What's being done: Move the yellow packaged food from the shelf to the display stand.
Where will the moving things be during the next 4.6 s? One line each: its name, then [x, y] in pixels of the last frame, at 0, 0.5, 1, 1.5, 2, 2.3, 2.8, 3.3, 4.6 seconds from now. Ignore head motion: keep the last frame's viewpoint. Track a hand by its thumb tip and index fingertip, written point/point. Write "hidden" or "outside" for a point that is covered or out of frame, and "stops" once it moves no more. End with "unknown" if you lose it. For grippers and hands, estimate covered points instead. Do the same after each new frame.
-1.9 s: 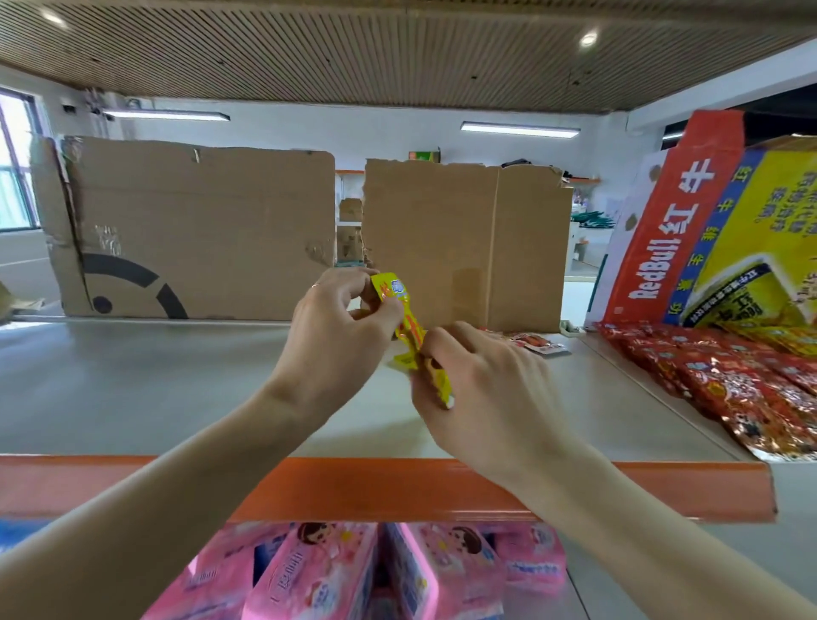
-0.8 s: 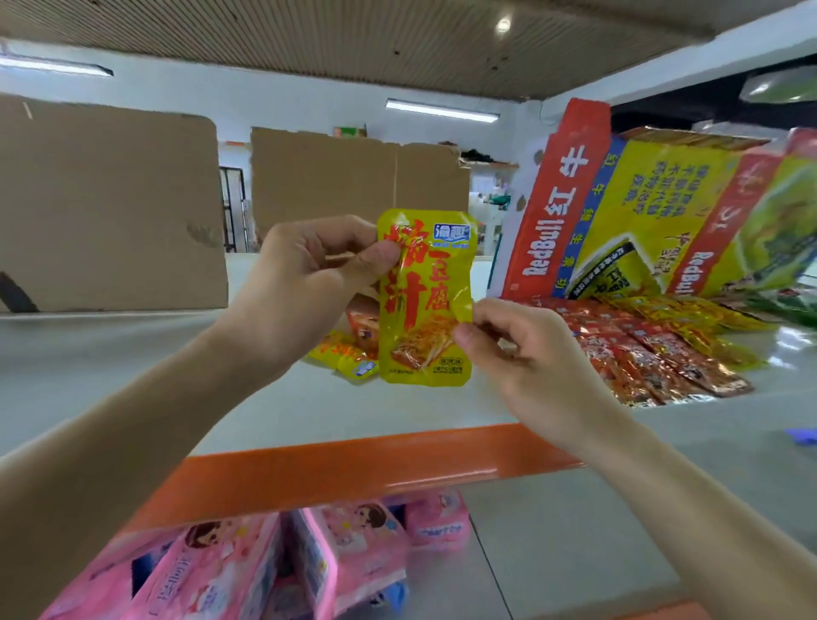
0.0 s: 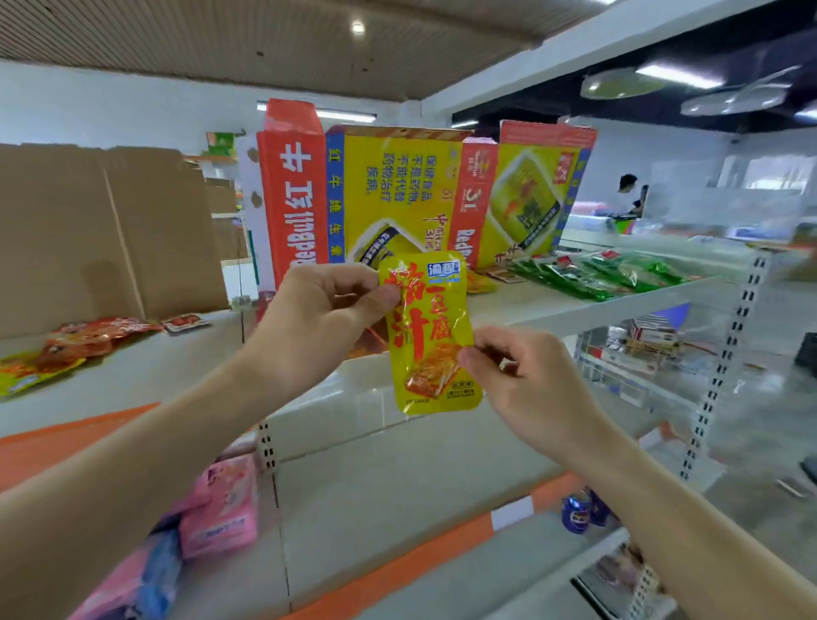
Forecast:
yellow tofu snack packet: [430, 332] [593, 343] [550, 325] [515, 299] [499, 279] [479, 259] [446, 292] [452, 309] [455, 298]
left hand: [396, 289]/[394, 317] [572, 298]/[569, 327] [528, 285]/[516, 317] [497, 262]/[496, 291] [497, 242]/[493, 257] [469, 227]/[469, 242] [433, 267]/[428, 275] [441, 281]/[433, 284] [457, 257]/[443, 263]
right hand: [457, 351]/[484, 380] [627, 358]/[653, 386] [578, 335]/[580, 355] [537, 309]/[551, 326] [528, 279]/[544, 296] [510, 258]/[528, 273] [474, 278]/[480, 285] [474, 288]/[489, 289] [474, 247]/[477, 257]

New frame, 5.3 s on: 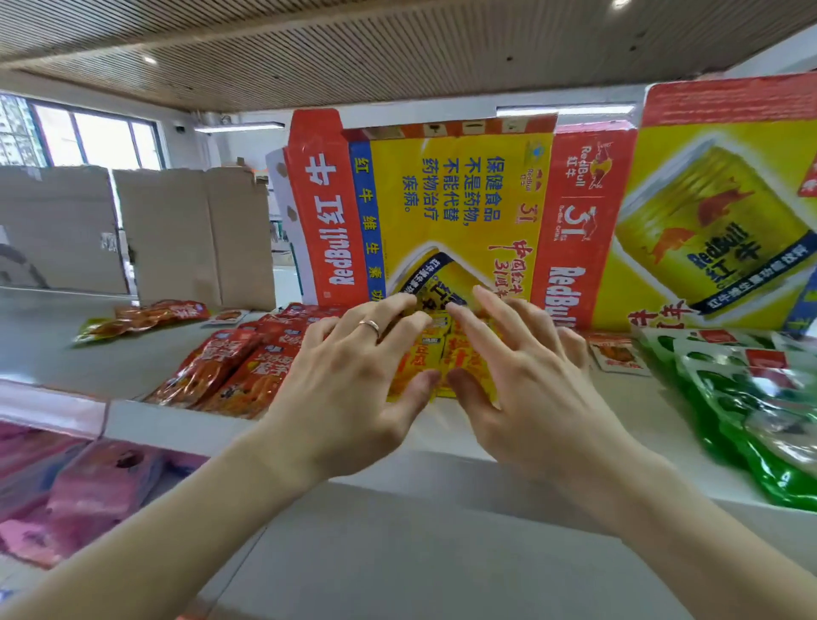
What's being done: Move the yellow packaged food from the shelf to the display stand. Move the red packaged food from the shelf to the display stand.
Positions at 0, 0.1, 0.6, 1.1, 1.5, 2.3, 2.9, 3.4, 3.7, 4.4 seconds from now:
red Konchew snack packet: hidden hidden hidden hidden hidden [127, 306] [127, 306] [139, 310] [130, 274] [122, 267]
left hand: [438, 370]/[429, 319] [400, 374]/[394, 320] outside/[47, 363] outside outside outside/[23, 300] [128, 280]/[139, 273] [152, 304]/[155, 305] [133, 271]/[140, 261] [125, 267]/[129, 254]
right hand: [445, 368]/[448, 306] [414, 377]/[421, 302] [27, 425]/[96, 331] outside outside [49, 311]/[78, 280] [128, 288]/[133, 290] [147, 310]/[162, 328] [141, 294]/[167, 318] [149, 285]/[144, 306]

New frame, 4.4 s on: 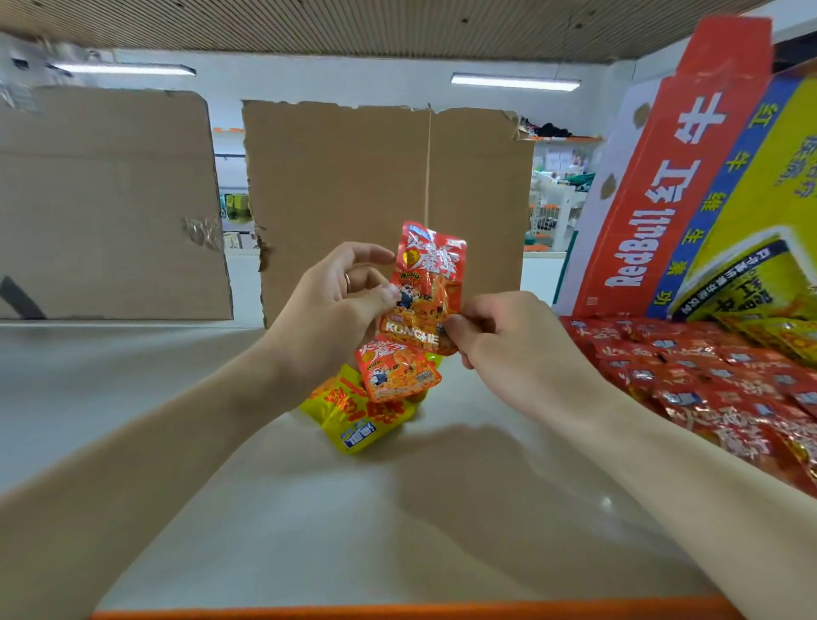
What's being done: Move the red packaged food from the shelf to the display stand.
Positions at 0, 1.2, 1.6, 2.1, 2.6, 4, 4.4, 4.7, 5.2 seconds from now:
red Konchew snack packet: [425, 289] [409, 290] [420, 305] [416, 292] [462, 309] outside outside outside outside
left hand: [392, 286]/[400, 261] [372, 249]/[385, 271] [388, 269]/[393, 295] [384, 254]/[392, 280] [416, 257]/[411, 294] outside outside outside [814, 386]/[774, 418]
right hand: [450, 316]/[462, 356] [437, 324]/[473, 365] [447, 339]/[462, 362] [449, 331]/[446, 344] [494, 360]/[509, 389] outside outside outside outside

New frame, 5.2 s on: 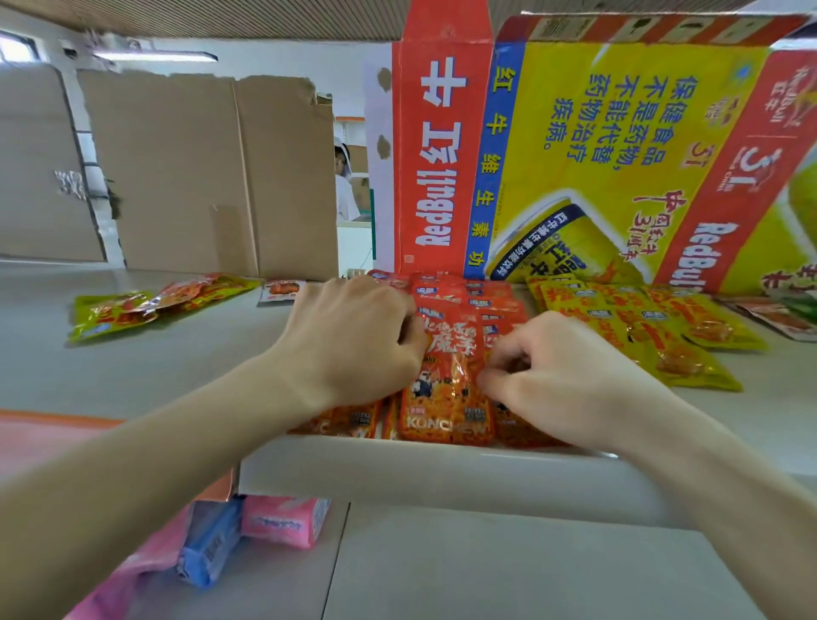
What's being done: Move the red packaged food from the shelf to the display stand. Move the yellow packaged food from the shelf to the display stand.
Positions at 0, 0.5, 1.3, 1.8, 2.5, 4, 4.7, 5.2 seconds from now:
left hand: [426, 306]/[391, 330] [380, 310]/[359, 318] [343, 362]/[322, 329] [372, 352]/[352, 315] [373, 337]/[352, 313] [410, 195]/[414, 230] [543, 371]/[518, 270] [725, 360]/[643, 288]
right hand: [477, 370]/[482, 393] [505, 345]/[513, 357] [482, 393]/[467, 391] [488, 398]/[508, 356] [497, 334]/[511, 302] [551, 201]/[539, 201] [583, 382]/[600, 280] [734, 337]/[711, 281]

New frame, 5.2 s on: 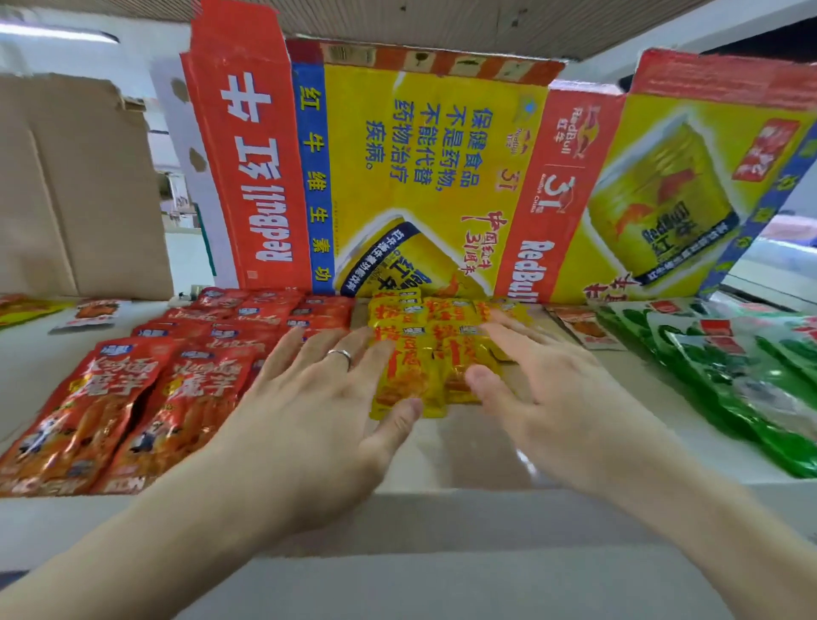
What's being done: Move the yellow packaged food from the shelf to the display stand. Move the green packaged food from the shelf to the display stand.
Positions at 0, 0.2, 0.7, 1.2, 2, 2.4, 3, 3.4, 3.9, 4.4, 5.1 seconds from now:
left hand: [420, 390]/[404, 313] [446, 385]/[415, 316] [437, 370]/[405, 314] [513, 384]/[492, 338] [621, 381]/[576, 310] [786, 428]/[682, 341] outside/[753, 370] outside/[766, 357] outside/[777, 351] outside/[792, 341] outside
right hand: [463, 361]/[472, 304] [475, 363]/[478, 351] [494, 331]/[489, 306] [514, 313]/[511, 314] [605, 359]/[618, 288] [773, 389]/[758, 314] outside [774, 293]/[751, 301] [691, 316]/[674, 316] outside outside

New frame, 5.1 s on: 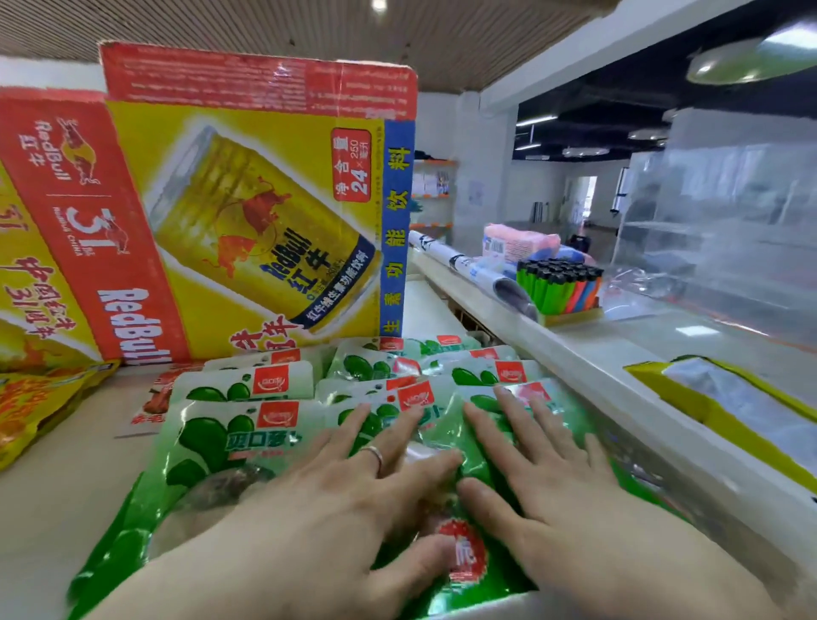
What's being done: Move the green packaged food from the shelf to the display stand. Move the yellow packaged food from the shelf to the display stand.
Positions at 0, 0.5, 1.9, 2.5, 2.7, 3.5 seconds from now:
left hand: [486, 549]/[493, 429] [393, 357]/[415, 335] [405, 353]/[408, 352] [366, 337]/[370, 320] [280, 471]/[287, 411] outside
right hand: [457, 477]/[454, 385] [420, 415]/[412, 348] [347, 545]/[340, 420] [441, 514]/[418, 390] [483, 569]/[432, 442] outside

